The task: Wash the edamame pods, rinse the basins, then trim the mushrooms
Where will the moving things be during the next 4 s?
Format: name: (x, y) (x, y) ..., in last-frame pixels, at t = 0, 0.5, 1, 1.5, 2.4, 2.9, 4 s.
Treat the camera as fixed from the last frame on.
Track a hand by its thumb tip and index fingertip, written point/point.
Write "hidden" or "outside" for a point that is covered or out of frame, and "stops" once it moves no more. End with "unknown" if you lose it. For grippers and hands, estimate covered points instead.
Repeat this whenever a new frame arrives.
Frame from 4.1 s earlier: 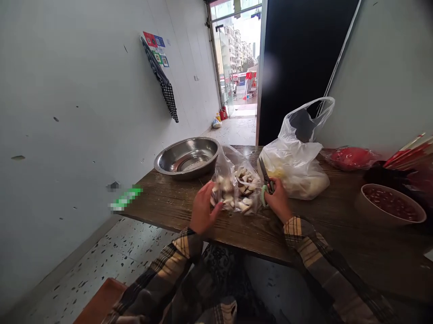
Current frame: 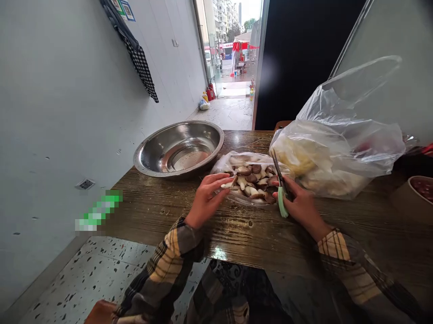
green-handled scissors: (281, 184) (279, 183) (277, 168) (304, 196) (286, 205) (288, 205) (291, 201)
mushroom with broad brown cap: (229, 183) (218, 147) (255, 177) (260, 183) (262, 188) (260, 191) (253, 197)
left hand: (229, 189)/(234, 182) (218, 156)/(223, 143) (264, 182)/(265, 180) (265, 185)/(267, 180) (265, 188)/(266, 191) (266, 188)/(264, 196) (249, 196)/(251, 199)
right hand: (274, 193)/(278, 175) (274, 191)/(276, 175) (276, 173)/(274, 159) (300, 212)/(291, 186) (286, 222)/(276, 196) (288, 215)/(277, 198) (288, 213)/(282, 192)

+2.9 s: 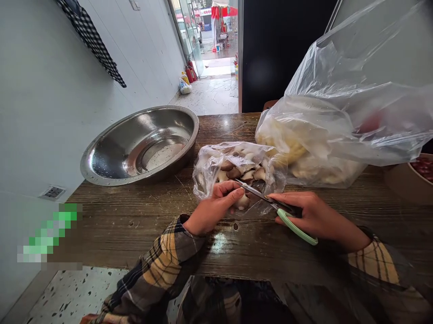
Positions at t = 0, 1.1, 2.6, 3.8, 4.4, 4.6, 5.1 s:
green-handled scissors: (276, 206) (280, 199) (291, 188) (251, 181) (251, 183) (258, 177) (256, 177)
mushroom with broad brown cap: (242, 194) (236, 199) (239, 187) (234, 188) (235, 191) (237, 190) (233, 190)
left hand: (248, 191)/(247, 198) (231, 199)/(234, 201) (250, 198)/(247, 194) (239, 193)/(241, 191) (237, 194)/(238, 193) (237, 192)/(237, 190) (235, 187)/(236, 182)
right hand: (276, 218)/(263, 199) (277, 214)/(269, 189) (278, 203)/(279, 181) (243, 193)/(246, 171) (242, 193)/(246, 173) (244, 188)/(251, 170) (243, 189)/(249, 170)

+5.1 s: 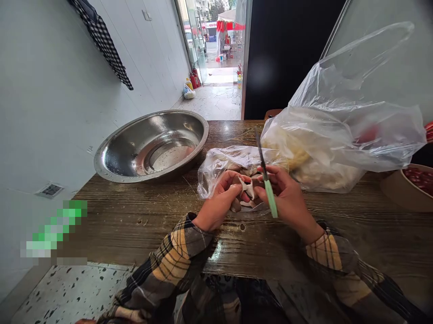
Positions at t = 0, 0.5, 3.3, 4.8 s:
green-handled scissors: (266, 178) (281, 162) (276, 173) (259, 183)
mushroom with broad brown cap: (244, 189) (223, 206) hidden (198, 190)
mushroom with thick white stem: hidden hidden (200, 211) (249, 188)
left hand: (246, 186)/(247, 182) (230, 206)/(221, 178) (208, 212)/(200, 206) (249, 194)/(253, 196)
right hand: (254, 189)/(259, 171) (274, 173)/(279, 156) (265, 185)/(271, 165) (250, 194)/(256, 176)

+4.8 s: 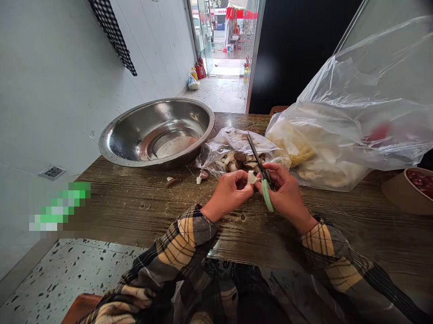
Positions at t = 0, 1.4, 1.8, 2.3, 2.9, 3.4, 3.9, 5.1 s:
green-handled scissors: (262, 175) (268, 172) (274, 168) (275, 165) (275, 167) (264, 171) (263, 174) (269, 186)
mushroom with thick white stem: (252, 179) (242, 172) (197, 179) (192, 181) stops
brown-capped mushroom: hidden hidden hidden hidden (242, 178) (249, 174) (246, 170) (242, 175)
left hand: (252, 185)/(254, 187) (247, 175)/(247, 175) (193, 183)/(193, 179) (243, 176)/(246, 174) (245, 183)/(246, 179) (260, 181)/(251, 168) (249, 170)/(249, 169) (250, 174)/(246, 180)
right hand: (253, 185)/(260, 167) (257, 180)/(266, 164) (264, 174)/(271, 160) (264, 171)/(271, 158) (264, 172)/(272, 159) (256, 182)/(261, 161) (256, 183)/(259, 165) (263, 195)/(258, 178)

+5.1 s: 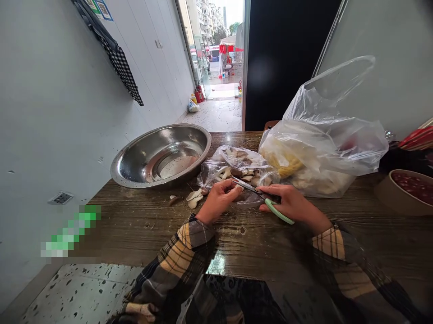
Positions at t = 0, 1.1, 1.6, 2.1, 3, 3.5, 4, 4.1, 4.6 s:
green-handled scissors: (265, 198) (263, 189) (260, 190) (265, 184) (263, 183) (273, 178) (273, 178) (275, 176) (271, 179)
brown-capped mushroom: (238, 189) (250, 192) (250, 195) (253, 193) (252, 199) (253, 195) (204, 192) (186, 189) (189, 193)
left hand: (245, 188)/(242, 194) (255, 197)/(253, 195) (250, 199)/(253, 200) (260, 198)/(255, 197) (257, 197)/(252, 197) (252, 193)/(249, 189) (212, 197)/(209, 189) (194, 194)/(191, 188) (232, 196)/(238, 194)
right hand: (260, 207)/(254, 191) (253, 197)/(253, 181) (252, 201)/(250, 184) (254, 195)/(255, 181) (254, 200)/(254, 182) (259, 195)/(260, 178) (262, 189)/(266, 173) stops

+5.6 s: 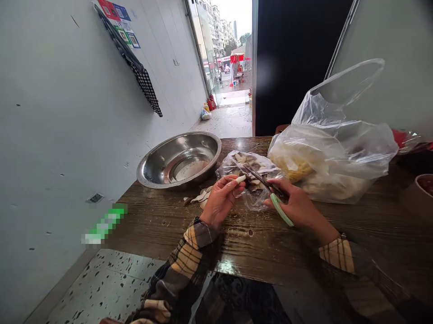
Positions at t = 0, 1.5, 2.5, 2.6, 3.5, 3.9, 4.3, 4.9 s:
green-handled scissors: (271, 191) (288, 203) (275, 189) (273, 191) (274, 205) (284, 195) (261, 176) (261, 183)
mushroom with slender white stem: (239, 181) (242, 188) (245, 183) (243, 183) (247, 189) (246, 187) (246, 184) (250, 190)
left hand: (239, 181)/(237, 179) (247, 181)/(246, 186) (243, 185)/(239, 185) (241, 185)/(237, 185) (246, 191)/(245, 193) (245, 189)/(242, 190) (246, 191)/(243, 189) (253, 193)/(251, 193)
right hand: (265, 199)/(265, 182) (281, 209)/(282, 194) (266, 199)/(269, 180) (266, 204)/(268, 183) (269, 214)/(267, 201) (274, 203)/(273, 191) (246, 190)/(254, 175) (252, 195)/(255, 177)

